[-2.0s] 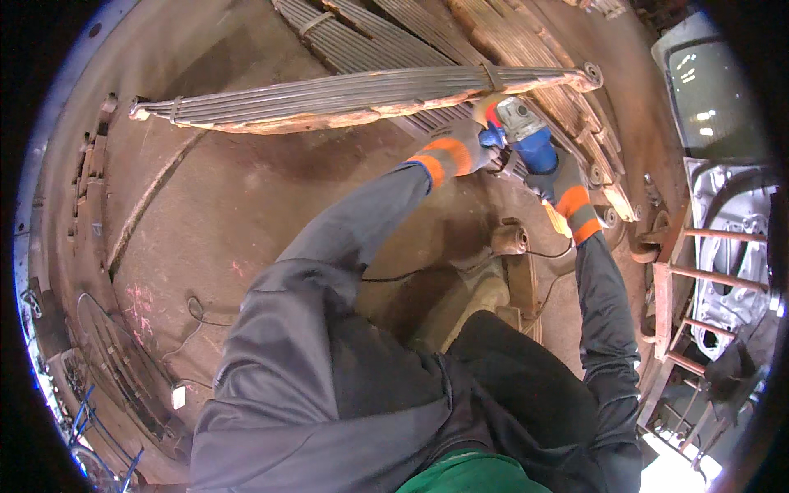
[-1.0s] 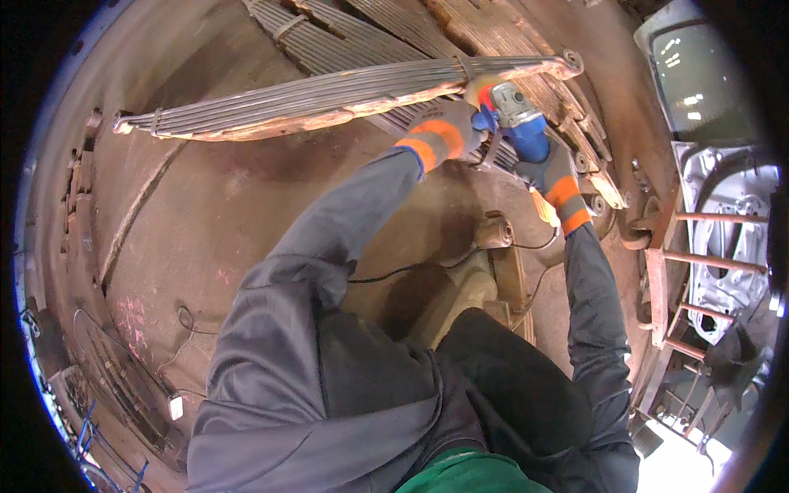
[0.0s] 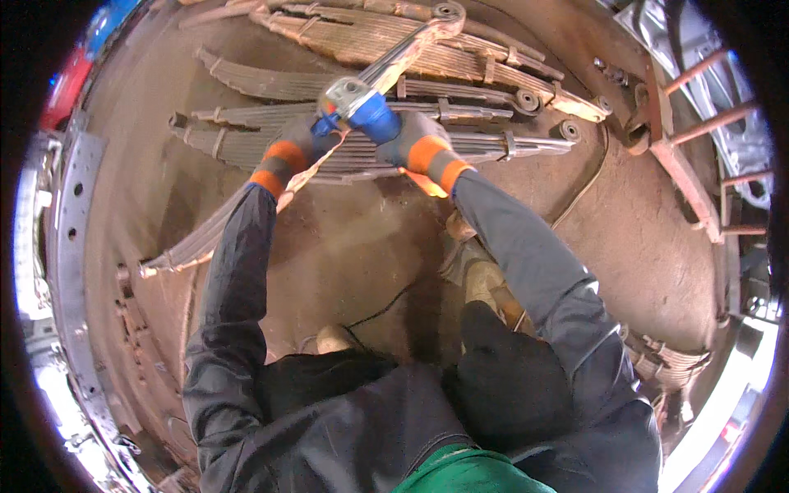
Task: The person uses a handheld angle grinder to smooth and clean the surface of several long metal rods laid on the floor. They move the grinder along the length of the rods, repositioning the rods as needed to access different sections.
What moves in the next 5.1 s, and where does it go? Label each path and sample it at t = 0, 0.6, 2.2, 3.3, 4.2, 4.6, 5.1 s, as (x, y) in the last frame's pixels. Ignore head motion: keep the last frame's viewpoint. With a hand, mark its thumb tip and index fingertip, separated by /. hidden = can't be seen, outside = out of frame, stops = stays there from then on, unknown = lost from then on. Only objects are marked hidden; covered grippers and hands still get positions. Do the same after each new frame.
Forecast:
blue and orange angle grinder: (370, 113) (398, 75) (452, 33) (507, 10) (517, 30) (490, 14) (505, 19)
left hand: (344, 138)/(332, 134) (354, 88)/(338, 84) (405, 37)/(387, 27) (438, 3)/outside (475, 16)/(466, 15) (445, 4)/(443, 3) (456, 13)/(449, 9)
right hand: (390, 152)/(401, 135) (401, 113)/(413, 104) (455, 68)/(462, 65) (478, 27)/(491, 32) (491, 43)/(513, 48) (462, 11)/(498, 21) (482, 35)/(502, 38)

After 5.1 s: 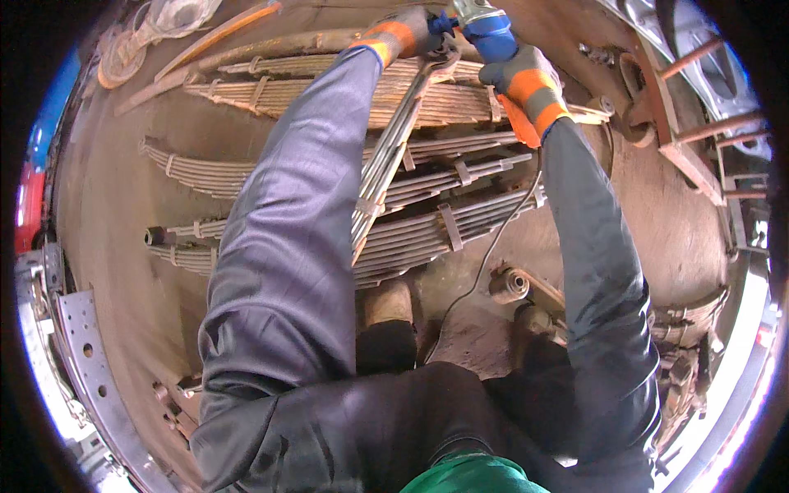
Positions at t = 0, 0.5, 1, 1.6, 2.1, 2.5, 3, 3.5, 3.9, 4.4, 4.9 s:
blue and orange angle grinder: (489, 35) (495, 60) (489, 107) (441, 95) (467, 83) (374, 148) (367, 205) (305, 283) (403, 330) (371, 347) (359, 352)
left hand: (422, 33)/(410, 28) (444, 67)/(429, 59) (435, 107)/(411, 104) (392, 50)/(382, 45) (449, 34)/(434, 26) (325, 116)/(310, 108) (333, 247)/(323, 237) (417, 347)/(341, 318) (508, 388)/(478, 366) (478, 398)/(441, 364) (463, 388)/(406, 354)
right hand: (478, 72)/(496, 65) (499, 114)/(509, 103) (496, 158)/(498, 145) (410, 125)/(413, 112) (433, 104)/(434, 103) (346, 195)/(343, 181) (360, 236)/(358, 230) (328, 289)/(327, 282) (440, 334)/(438, 319) (404, 366)/(404, 338) (373, 385)/(376, 356)

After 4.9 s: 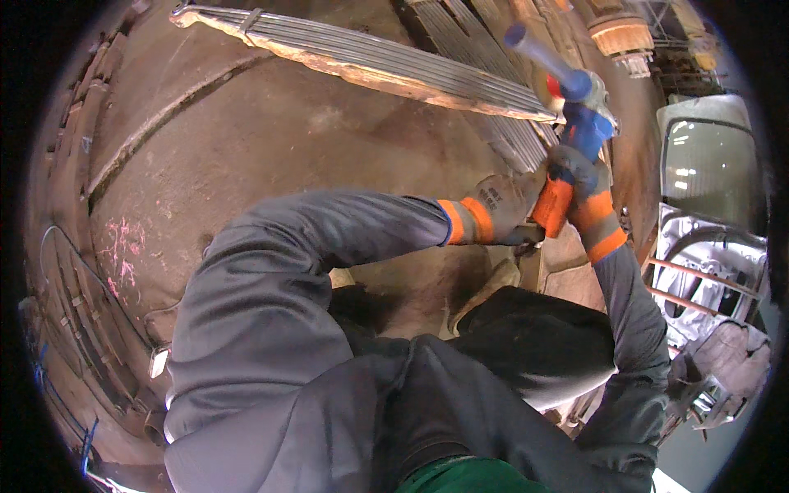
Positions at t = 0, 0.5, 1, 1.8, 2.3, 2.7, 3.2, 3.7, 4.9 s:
blue and orange angle grinder: (584, 133) (520, 100) (485, 104) (454, 87) (422, 67) (391, 49) (372, 40) (363, 38) (460, 96)
left hand: (535, 233)/(540, 172) (459, 137)/(459, 80) (445, 130)/(430, 124) (405, 119)/(401, 116) (374, 109)/(368, 109) (355, 103)/(345, 102) (333, 93)/(324, 95) (334, 89)/(321, 94) (410, 120)/(406, 117)
right hand: (556, 153)/(560, 147) (499, 129)/(514, 116) (490, 133)/(500, 106) (458, 112)/(466, 81) (437, 95)/(441, 66) (409, 78)/(415, 49) (391, 68)/(395, 39) (387, 64)/(389, 37) (460, 116)/(467, 84)

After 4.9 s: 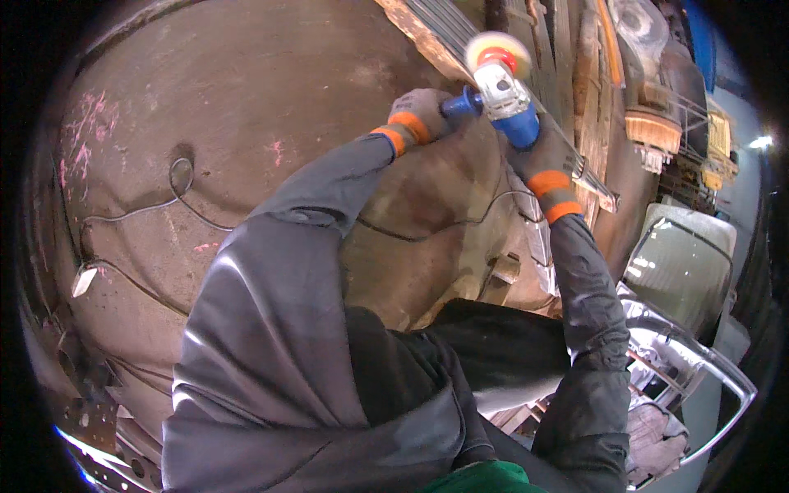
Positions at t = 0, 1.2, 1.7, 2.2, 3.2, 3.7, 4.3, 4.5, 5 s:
blue and orange angle grinder: (514, 120) (482, 65) (531, 139) (548, 165) (492, 90) (460, 22) (453, 21) (492, 67) (505, 111)
left hand: (455, 116)/(450, 111) (418, 78)/(408, 71) (477, 134)/(471, 125) (502, 157)/(501, 146) (441, 101)/(432, 93) (392, 45)/(390, 39) (385, 42)/(381, 36) (424, 73)/(420, 67) (443, 117)/(433, 100)
right hand: (506, 138)/(526, 112) (476, 94)/(502, 74) (520, 154)/(545, 131) (534, 175)/(558, 154) (499, 119)/(516, 99) (462, 52)/(482, 28) (467, 48)/(479, 25) (493, 87)/(508, 69) (505, 137)/(520, 112)

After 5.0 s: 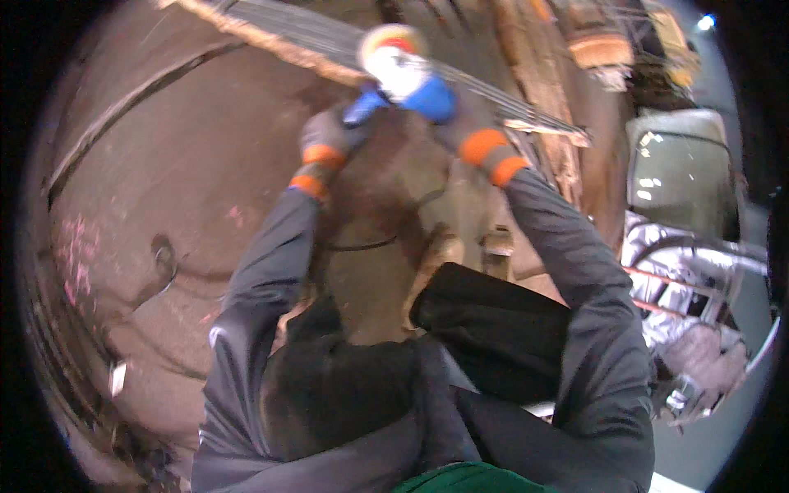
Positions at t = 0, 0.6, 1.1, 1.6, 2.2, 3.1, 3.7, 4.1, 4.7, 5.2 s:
blue and orange angle grinder: (422, 92) (218, 105) (416, 114) (474, 126) (391, 84) (389, 71) (483, 108) (475, 100) (451, 87) (503, 124)
left hand: (367, 125)/(355, 113) (189, 192)/(153, 210) (367, 138)/(367, 123) (435, 129)/(422, 108) (351, 90)/(339, 78) (342, 75)/(332, 65) (438, 105)/(434, 85) (426, 97)/(421, 80) (406, 84)/(408, 63) (461, 105)/(464, 96)
right hand: (430, 118)/(435, 87) (260, 152)/(263, 124) (421, 143)/(434, 113) (463, 148)/(481, 125) (406, 118)/(420, 89) (403, 102)/(419, 76) (473, 130)/(492, 106) (468, 124)/(484, 99) (448, 117)/(463, 94) (485, 143)/(502, 128)

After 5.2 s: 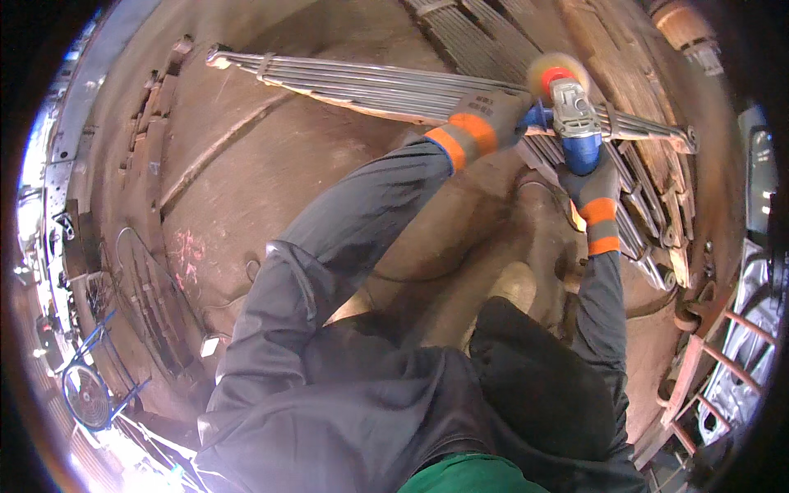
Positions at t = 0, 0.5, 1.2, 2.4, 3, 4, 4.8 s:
blue and orange angle grinder: (579, 139) (486, 118) (592, 143) (488, 129) (616, 45) (443, 61) (194, 227)
left hand: (520, 122)/(524, 110) (422, 114)/(422, 107) (557, 127)/(538, 108) (437, 135)/(429, 128) (610, 196)/(568, 91) (451, 198)/(467, 190) (222, 237)/(206, 252)
right hand: (562, 165)/(584, 144) (474, 155)/(494, 126) (577, 183)/(584, 177) (489, 176)/(497, 168) (615, 70)/(603, 67) (455, 97)/(453, 106) (436, 168)/(436, 161)

